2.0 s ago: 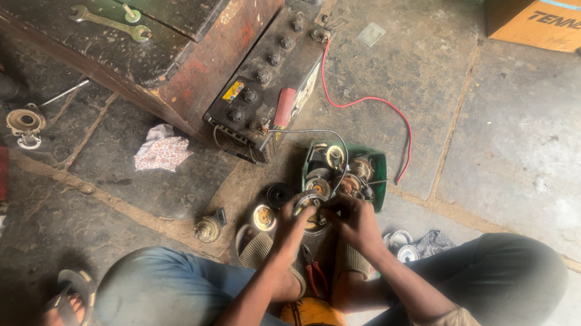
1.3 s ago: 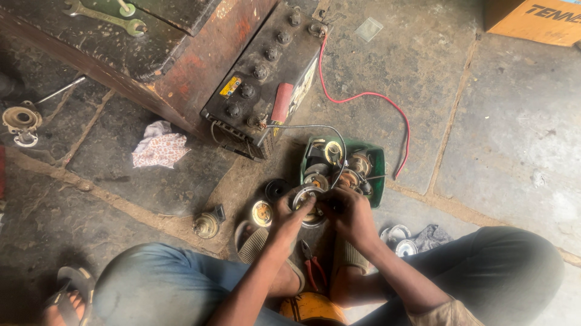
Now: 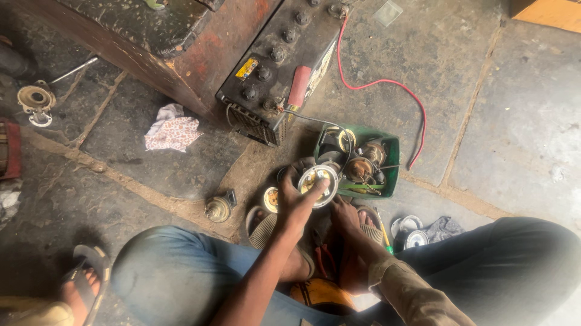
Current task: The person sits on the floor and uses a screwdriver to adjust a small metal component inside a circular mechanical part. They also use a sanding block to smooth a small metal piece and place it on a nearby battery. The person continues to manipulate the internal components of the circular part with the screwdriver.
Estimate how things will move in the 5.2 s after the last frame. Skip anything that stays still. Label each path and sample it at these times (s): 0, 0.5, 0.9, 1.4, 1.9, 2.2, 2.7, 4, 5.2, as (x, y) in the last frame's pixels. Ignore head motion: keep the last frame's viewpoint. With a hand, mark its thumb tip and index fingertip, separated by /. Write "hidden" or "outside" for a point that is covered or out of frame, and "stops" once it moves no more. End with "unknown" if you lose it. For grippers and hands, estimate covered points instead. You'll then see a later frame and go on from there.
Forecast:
round metal horn housing: (318, 186) (321, 185) (323, 185) (297, 175) (292, 178) (292, 181) (292, 190) (290, 201) (291, 191)
green-handled screwdriver with yellow sleeve: (384, 235) (384, 235) (384, 235) (381, 232) (379, 230) (377, 240) (388, 202) (411, 210) (410, 216)
left hand: (327, 182)/(309, 164) (329, 184)/(316, 160) (331, 183)/(319, 156) (303, 172)/(297, 161) (293, 172)/(302, 161) (292, 174)/(309, 162) (285, 186)/(309, 173) (284, 192)/(310, 186) (285, 183)/(311, 179)
right hand: (334, 208)/(327, 197) (331, 208)/(326, 195) (330, 208)/(328, 194) (377, 214)/(385, 215) (380, 232)/(381, 231) (371, 230)/(376, 228) (370, 194)/(367, 190) (356, 214)/(365, 208) (346, 210)/(357, 203)

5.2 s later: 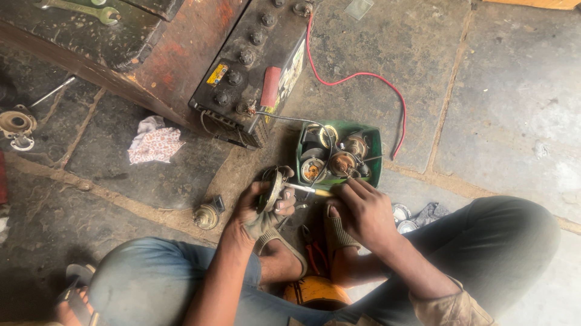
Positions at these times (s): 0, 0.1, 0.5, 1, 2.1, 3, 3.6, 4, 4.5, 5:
round metal horn housing: (272, 190) (273, 190) (273, 191) (272, 189) (272, 192) (281, 195) stops
green-handled screwdriver with yellow sleeve: (336, 196) (337, 195) (338, 194) (339, 194) (340, 195) (340, 203) (344, 205) (342, 204) (343, 206) (347, 202)

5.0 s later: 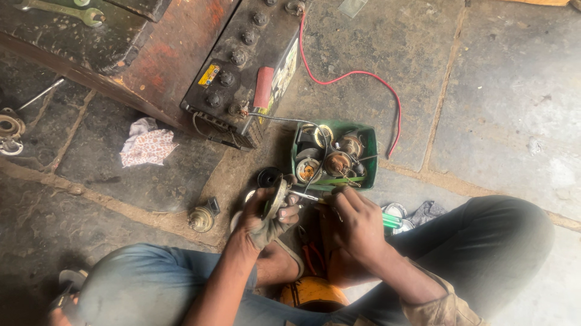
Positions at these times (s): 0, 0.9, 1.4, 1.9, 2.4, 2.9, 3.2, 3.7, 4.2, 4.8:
round metal horn housing: (277, 198) (283, 194) (291, 198) (290, 199) (287, 192) (287, 194) stops
green-handled screwdriver with yellow sleeve: hidden (353, 201) (356, 221) stops
left hand: (269, 188)/(291, 185) (287, 190)/(293, 185) (300, 194)/(297, 183) (301, 200)/(295, 181) (295, 193)/(283, 175) (299, 196)/(281, 171) (298, 194)/(283, 173) stops
right hand: (328, 212)/(331, 201) (329, 194)/(332, 193) (315, 213)/(313, 199) (311, 209)/(313, 197) (317, 175)/(320, 171) (299, 187)/(302, 180) (300, 187)/(302, 181) (300, 191)/(301, 184) (301, 190)/(306, 181) (302, 190)/(307, 180)

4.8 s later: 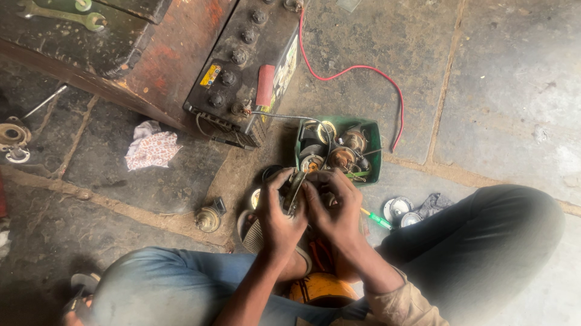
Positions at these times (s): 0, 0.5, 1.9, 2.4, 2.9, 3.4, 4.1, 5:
round metal horn housing: (294, 193) (297, 194) (295, 182) (310, 196) (311, 203) (307, 203) (304, 206) (299, 190)
left hand: (305, 190)/(287, 172) (309, 191)/(290, 173) (289, 181)/(272, 160) (310, 198)/(303, 176) (309, 200)/(304, 189) (303, 203)/(301, 193) (305, 203)/(303, 194) (298, 187)/(294, 171)
right hand: (308, 185)/(312, 176) (309, 186)/(312, 179) (316, 169)/(301, 172) (324, 167)/(318, 175) (320, 172)/(316, 180) (317, 171)/(313, 181) (314, 175)/(314, 184) (353, 207)/(356, 206)

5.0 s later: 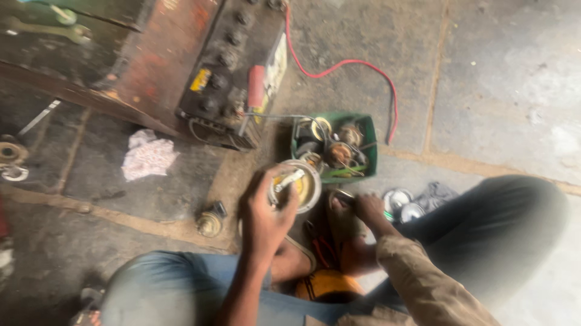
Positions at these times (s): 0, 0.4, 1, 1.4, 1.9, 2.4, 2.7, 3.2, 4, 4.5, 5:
round metal horn housing: (294, 187) (288, 181) (295, 184) (292, 187) (299, 190) (299, 192) (304, 190) (297, 192) (296, 192) (294, 190) (262, 169)
green-handled screwdriver with yellow sleeve: (367, 205) (343, 181) (331, 173) (330, 175) (330, 173) (336, 179) (340, 176) (336, 178) (332, 183) (331, 181) (313, 181)
left hand: (293, 184)/(289, 169) (284, 180)/(282, 164) (295, 182)/(293, 171) (293, 184)/(289, 173) (299, 185)/(293, 174) (303, 190)/(296, 181) (300, 191)/(295, 179) (294, 195)/(287, 181) (294, 193)/(291, 182) (312, 194)/(291, 170) (258, 160)/(266, 155)
right hand: (353, 201)/(356, 201) (336, 179)/(331, 179) (315, 165)/(306, 170) (314, 172)/(303, 172) (317, 170)/(305, 175) (316, 170)/(311, 178) (320, 166)/(313, 178) (314, 170)/(304, 178) (314, 170)/(307, 184) (311, 169)/(304, 179) (305, 195)/(304, 175)

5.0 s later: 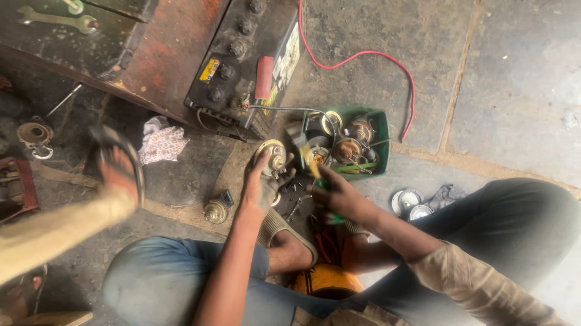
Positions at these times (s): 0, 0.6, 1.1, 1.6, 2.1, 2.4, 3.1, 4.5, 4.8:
round metal horn housing: (271, 160) (258, 149) (256, 150) (256, 150) (257, 150) (257, 150) (257, 148) stops
green-handled screwdriver with yellow sleeve: (318, 177) (315, 172) (314, 170) (314, 169) (315, 170) (316, 171) (326, 163) (318, 168) (320, 167)
left hand: (267, 152)/(276, 147) (256, 145)/(253, 139) (255, 144)/(253, 141) (257, 145)/(253, 140) (257, 145)/(254, 140) (259, 145)/(254, 140) (261, 147)/(260, 140) (261, 145)/(257, 143) (259, 145)/(255, 141)
right hand: (313, 189)/(313, 169) (326, 194)/(317, 166) (338, 190)/(318, 164) (338, 192)/(317, 163) (336, 192)/(318, 164) (337, 192)/(318, 163) (328, 172)/(342, 163) (329, 182)/(338, 168) (332, 184)/(340, 169)

